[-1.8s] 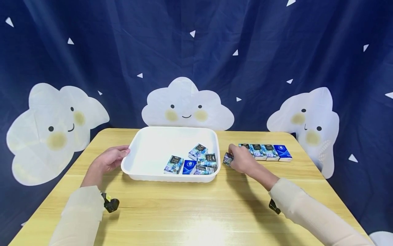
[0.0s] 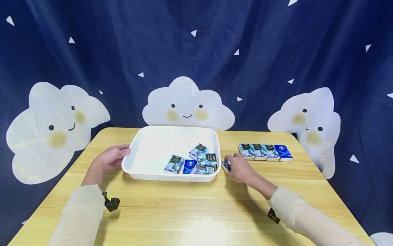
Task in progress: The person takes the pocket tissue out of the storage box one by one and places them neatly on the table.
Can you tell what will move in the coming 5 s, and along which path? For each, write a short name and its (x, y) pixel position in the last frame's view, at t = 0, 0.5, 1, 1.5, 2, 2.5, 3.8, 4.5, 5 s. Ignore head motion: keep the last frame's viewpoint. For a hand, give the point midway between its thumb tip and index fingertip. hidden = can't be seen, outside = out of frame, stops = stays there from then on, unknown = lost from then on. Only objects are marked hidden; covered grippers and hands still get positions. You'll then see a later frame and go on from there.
blue floral tissue pack with black label: (228, 166) (231, 164) (232, 161) (233, 155) (233, 150) stops
right hand: (228, 167) (229, 167) (228, 166) (229, 159) (229, 154) (229, 152) (230, 147) (203, 149) (193, 166)

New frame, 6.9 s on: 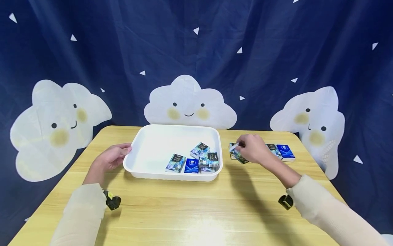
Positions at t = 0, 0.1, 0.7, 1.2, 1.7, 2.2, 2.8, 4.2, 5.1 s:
blue floral tissue pack with black label: (240, 155) (245, 158) (262, 169) (262, 170) (260, 169) (250, 168) (248, 168) (252, 175) (274, 169)
right hand: (236, 147) (240, 151) (258, 162) (256, 160) (255, 165) (248, 166) (248, 168) (250, 175) (275, 170)

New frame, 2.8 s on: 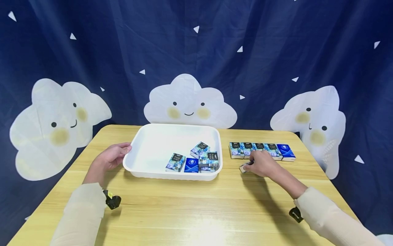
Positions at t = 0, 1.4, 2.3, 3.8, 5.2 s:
blue floral tissue pack with black label: (248, 167) (252, 175) (274, 169) (294, 167) (296, 166)
right hand: (248, 168) (250, 175) (275, 169) (299, 169) (293, 168)

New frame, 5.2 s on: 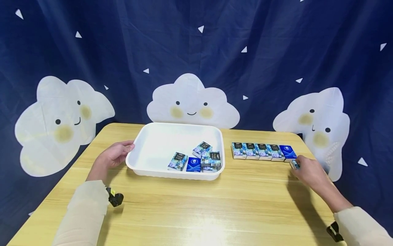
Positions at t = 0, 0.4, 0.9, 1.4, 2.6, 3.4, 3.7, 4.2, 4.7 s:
blue floral tissue pack with black label: (211, 159) (211, 159) (211, 159) (211, 159) (209, 159) (208, 154) (212, 148) (232, 150) (243, 163)
right hand: (296, 169) (271, 158) (239, 151) (219, 151) (200, 161) (202, 156) (208, 151) (228, 153) (239, 164)

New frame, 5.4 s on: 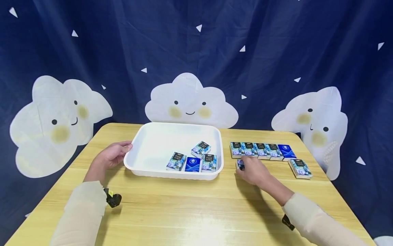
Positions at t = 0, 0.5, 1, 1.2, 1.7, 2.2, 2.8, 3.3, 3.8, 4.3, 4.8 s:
blue floral tissue pack with black label: (243, 165) (243, 166) (244, 170) (247, 170) (250, 168) (250, 167) (255, 167) (264, 168) (276, 168) (281, 168) (284, 168)
right hand: (239, 165) (241, 167) (244, 171) (248, 171) (252, 169) (247, 167) (253, 170) (262, 172) (275, 172) (281, 172) (283, 172)

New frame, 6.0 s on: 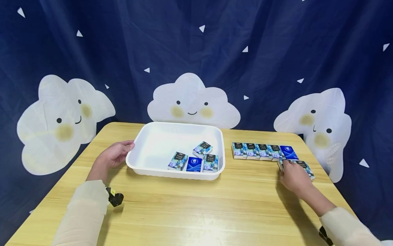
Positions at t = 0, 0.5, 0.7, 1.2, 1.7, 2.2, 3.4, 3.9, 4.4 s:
right hand: (284, 171) (269, 161) (258, 155) (233, 148) (213, 147) (203, 149) (200, 150) (199, 153) (201, 149)

